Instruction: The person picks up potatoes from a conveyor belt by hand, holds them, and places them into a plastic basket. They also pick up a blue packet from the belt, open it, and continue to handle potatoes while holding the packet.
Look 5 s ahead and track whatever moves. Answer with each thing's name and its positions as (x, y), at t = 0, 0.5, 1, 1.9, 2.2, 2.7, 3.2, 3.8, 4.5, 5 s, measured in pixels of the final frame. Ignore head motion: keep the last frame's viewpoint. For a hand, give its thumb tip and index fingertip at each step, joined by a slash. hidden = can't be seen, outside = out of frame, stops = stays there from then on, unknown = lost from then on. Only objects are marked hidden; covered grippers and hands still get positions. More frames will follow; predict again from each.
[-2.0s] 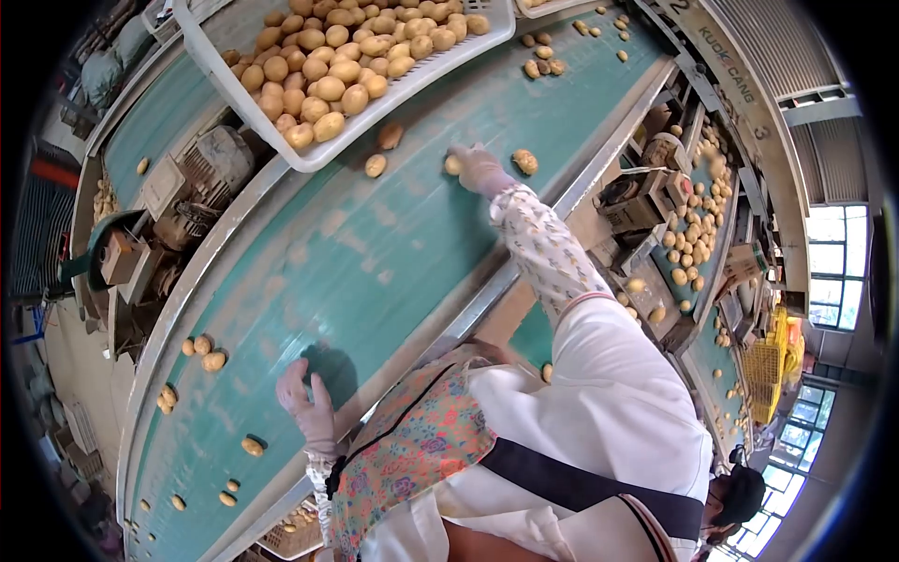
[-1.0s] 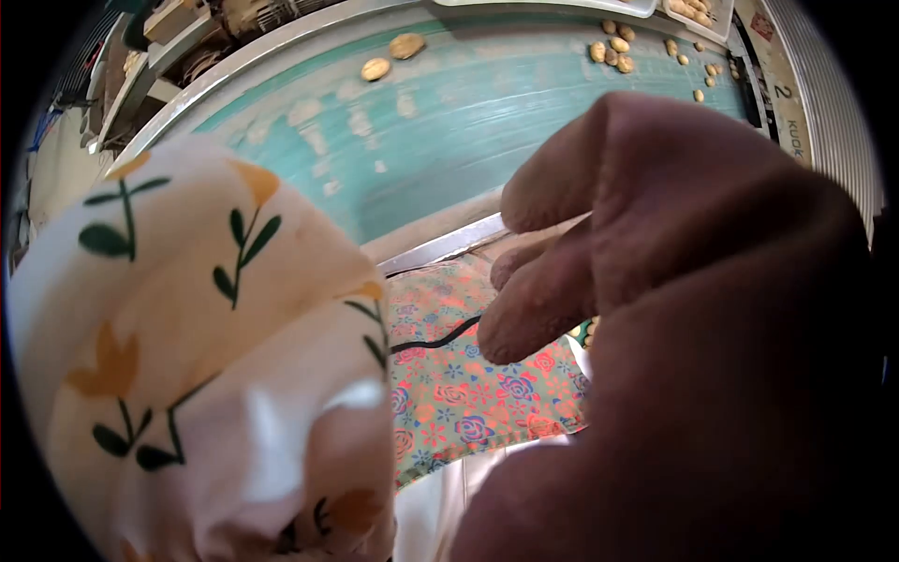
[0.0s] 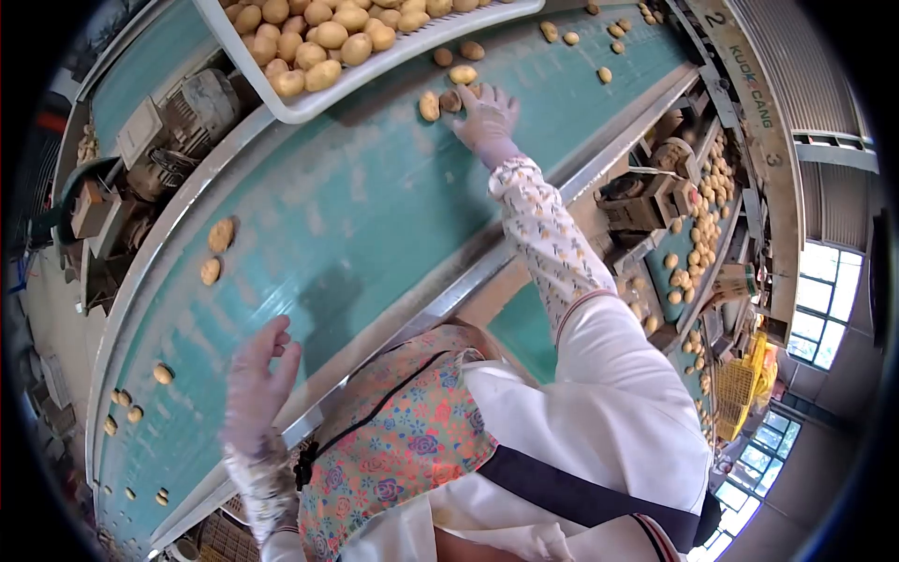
large white plastic basket of potatoes: (344, 39) (344, 39) (344, 39) (344, 39) (344, 39) (344, 39) (344, 39) (344, 39) outside outside
small dark brown potato: (449, 101) (290, 312) hidden hidden hidden hidden hidden hidden hidden hidden
blemished potato: (473, 91) (473, 91) (350, 266) hidden hidden hidden hidden hidden hidden hidden
small yellow potato: hidden hidden (527, 131) (527, 131) (492, 126) (375, 257) (375, 257) hidden hidden hidden
small brownish potato: hidden hidden hidden (568, 41) (568, 41) (531, 49) (452, 111) hidden hidden hidden
left hand: (301, 362)/(292, 331) (277, 299)/(291, 283) (223, 494)/(223, 495) (285, 374)/(289, 381) (290, 376)/(299, 398) (289, 377)/(298, 396) (291, 375)/(299, 389) (251, 274)/(214, 245) unknown
right hand: (457, 115)/(459, 93) (342, 189)/(346, 154) (347, 269)/(339, 249) (489, 221)/(497, 204) (476, 133)/(488, 120) (515, 51)/(536, 39) (435, 143)/(437, 129) (573, 175)/(588, 151) outside outside

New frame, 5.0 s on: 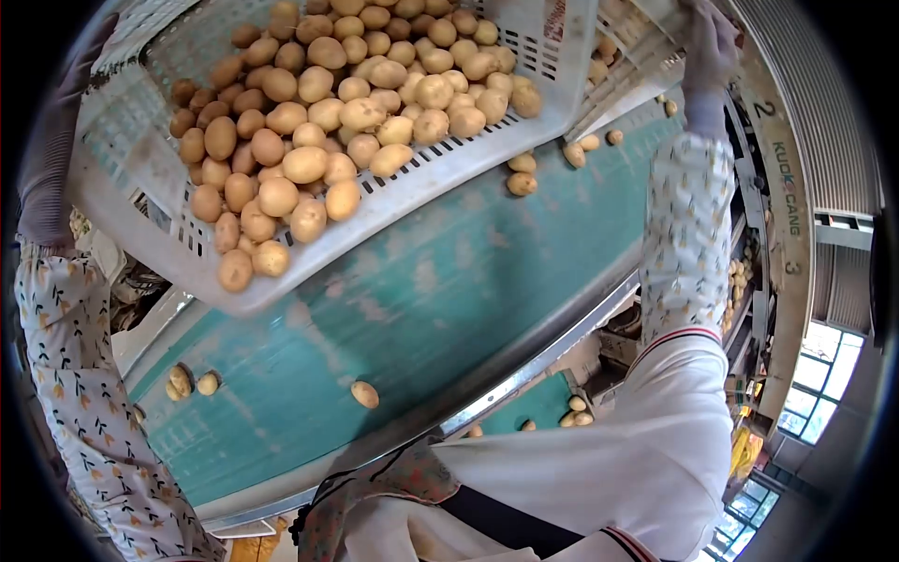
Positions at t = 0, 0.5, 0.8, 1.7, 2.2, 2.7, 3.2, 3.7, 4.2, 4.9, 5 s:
large white plastic basket of potatoes: (323, 126) (318, 133) (323, 125) (339, 92) (322, 165) (319, 201) stops
second white plastic basket of potatoes: (629, 59) (630, 80) (625, 72) (649, 104) stops
round yellow potato: hidden hidden hidden hidden hidden hidden hidden hidden hidden (460, 338) (483, 326)
oval tan potato: hidden hidden hidden hidden hidden hidden hidden hidden (291, 425) (245, 439) (244, 460)
right hand: (696, 4)/outside (706, 32)/(697, 24) (650, 3)/outside (627, 70)/(654, 43) (610, 131)/(639, 77) (491, 324)/(525, 299) (364, 306)/(385, 267) (307, 488)/(293, 480) (313, 485)/(308, 465) (455, 354)/(459, 345) (476, 323)/(485, 317)

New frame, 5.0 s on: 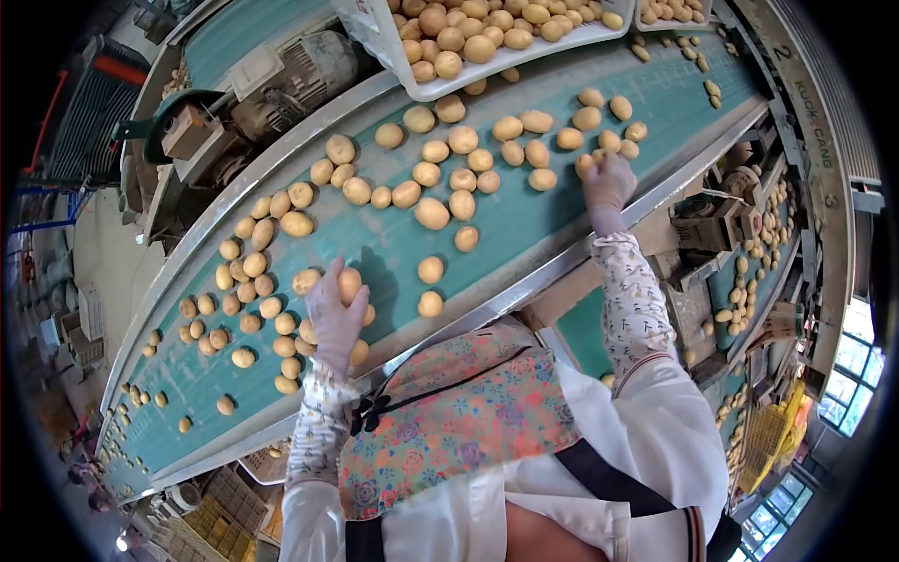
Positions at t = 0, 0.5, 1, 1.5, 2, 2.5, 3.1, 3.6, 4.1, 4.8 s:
round yellow potato: (587, 166) (434, 174) (417, 310) (397, 344) (388, 358) (403, 352) (451, 345) (432, 333) (428, 282) (374, 391)
large oval yellow potato: hidden hidden hidden hidden (422, 256) (422, 256) (422, 256) (254, 327) (269, 403) (308, 414)
oval tan potato: (348, 285) (328, 306) (227, 441) (227, 441) (227, 441) (227, 441) hidden hidden hidden hidden
left hand: (363, 288)/(342, 260) (344, 308)/(319, 283) (428, 337)/(408, 269) (394, 353)/(371, 314) (307, 284)/(294, 285) (342, 294)/(331, 272) (361, 280)/(342, 256) (291, 283)/(279, 268) (288, 352)/(300, 304) (310, 395)/(311, 347)
right hand: (581, 165)/(587, 159) (437, 176)/(424, 175) (429, 322)/(415, 281) (408, 367)/(394, 302) (411, 387)/(375, 307) (432, 368)/(380, 307) (451, 335)/(433, 324) (424, 337)/(412, 304) (411, 287)/(415, 234) (355, 395)/(340, 344)

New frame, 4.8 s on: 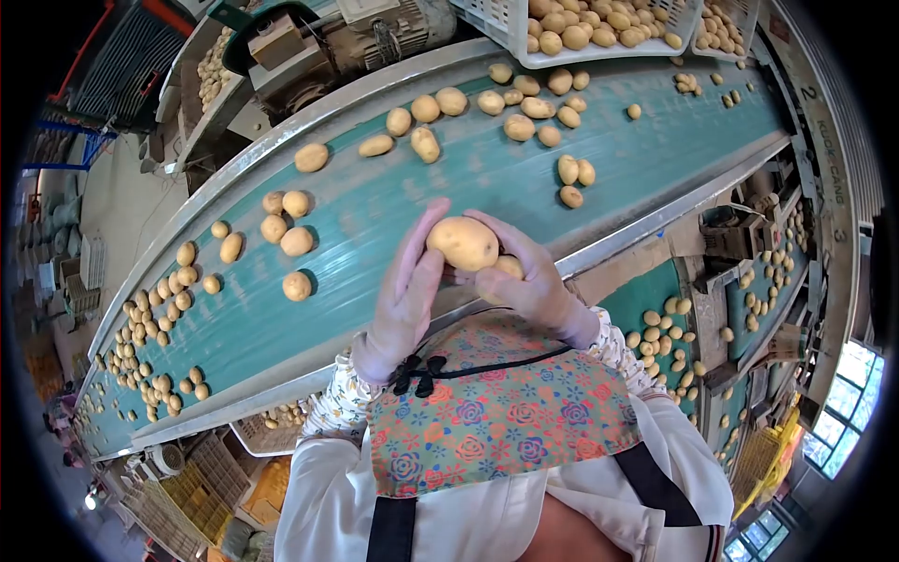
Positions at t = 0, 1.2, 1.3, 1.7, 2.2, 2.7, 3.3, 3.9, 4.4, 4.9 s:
round yellow potato: (506, 270) (504, 322) (507, 313) (512, 308) (587, 292) (618, 262) (659, 215) (695, 187) (723, 179) (747, 169)
large oval yellow potato: (462, 243) (478, 310) (474, 310) (478, 308) (579, 251) (609, 227) (669, 193) (706, 164) (751, 145) (773, 137)
oval yellow potato: hidden hidden hidden (355, 204) (355, 204) (317, 218) (646, 183) (684, 152) (710, 155) (735, 143)
plump yellow potato: hidden (404, 136) (404, 136) (404, 136) (404, 136) (404, 136) (565, 115) (705, 125) (716, 135) (752, 131)
left hand: (436, 252)/(438, 207) (472, 320)/(467, 274) (468, 319)/(463, 275) (320, 296)/(297, 291) (453, 196)/(437, 168) (351, 226)/(328, 208) (521, 141)/(517, 118) (668, 139)/(655, 113) (671, 124)/(689, 123) (720, 122)/(722, 123)
right hand: (476, 281)/(471, 214) (484, 330)/(469, 248) (479, 328)/(467, 254) (485, 323)/(469, 268) (590, 284)/(563, 220) (632, 227)/(588, 208) (685, 184)/(649, 176) (712, 157)/(678, 146) (704, 189)/(700, 157) (733, 175)/(726, 145)

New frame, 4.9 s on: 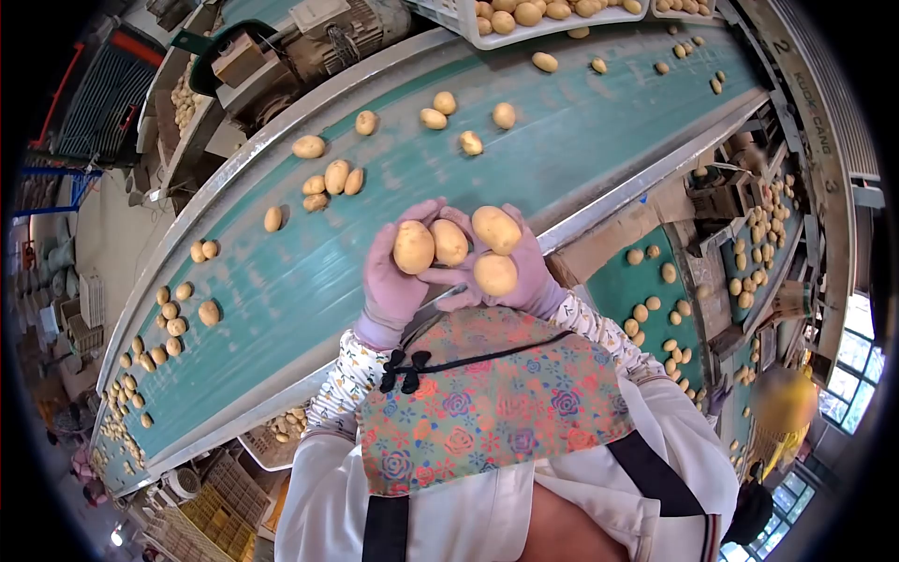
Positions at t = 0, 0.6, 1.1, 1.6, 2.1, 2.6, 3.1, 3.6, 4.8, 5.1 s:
round yellow potato: (494, 274) (636, 279) (687, 339) (692, 356) (692, 368) (699, 372) (688, 377) hidden hidden hidden
large oval yellow potato: (496, 229) (652, 250) (699, 340) (701, 362) (699, 371) (706, 370) hidden hidden hidden hidden
oval yellow potato: (448, 242) (638, 239) (702, 322) (702, 346) (699, 357) (703, 359) hidden hidden hidden hidden
plump yellow potato: (413, 246) (656, 262) (705, 320) (708, 340) (704, 351) (709, 356) (698, 363) hidden hidden hidden
left hand: (389, 225)/(436, 202) (554, 241)/(549, 207) (562, 229)/(565, 193) (553, 224)/(552, 190) (532, 226)/(527, 191) (568, 243)/(557, 206) (563, 240)/(551, 205) (560, 239)/(553, 202) (610, 245)/(602, 222) (622, 257)/(610, 235)
right hand: (447, 299)/(427, 251) (663, 245)/(639, 222) (704, 349)/(706, 319) (703, 368)/(708, 346) (703, 378)/(706, 356) (697, 378)/(707, 365) (695, 371)/(697, 362) (707, 383)/(703, 364) (715, 359)/(719, 344) (679, 285)/(668, 278)

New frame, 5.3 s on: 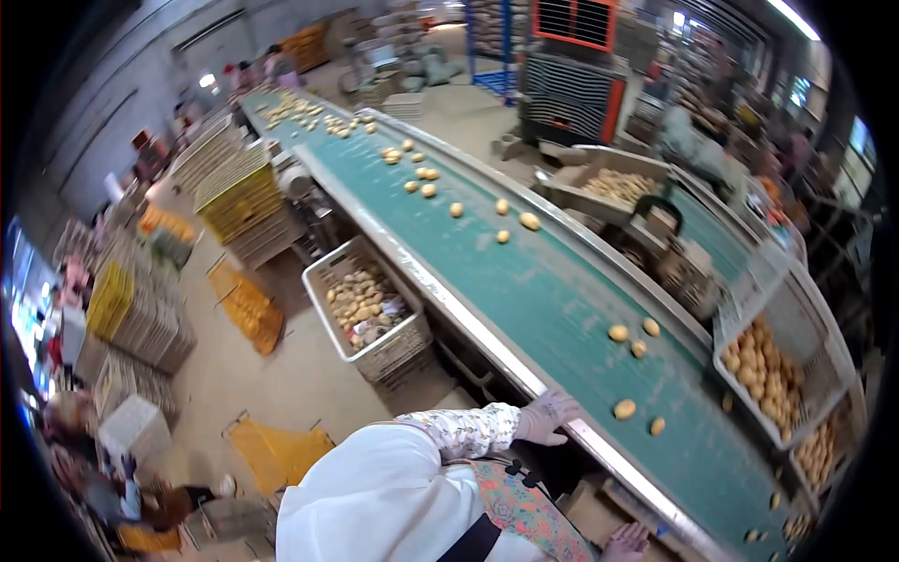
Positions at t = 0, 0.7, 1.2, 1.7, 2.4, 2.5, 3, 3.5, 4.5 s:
left hand: (563, 436)/(578, 410) (526, 377)/(528, 366) (548, 344)/(553, 329) (556, 272)/(551, 259) (586, 372)/(589, 366) (581, 388)/(577, 388) (597, 386)/(578, 387) (602, 404)/(581, 402) (648, 409)/(653, 400)
right hand: (647, 541)/(645, 526) (632, 453)/(645, 447) (646, 451)/(647, 446) (648, 454)/(650, 447) (646, 458)/(646, 452) (647, 459)/(648, 452) (640, 474)/(642, 464) (628, 480)/(628, 471) (632, 458)/(631, 453)

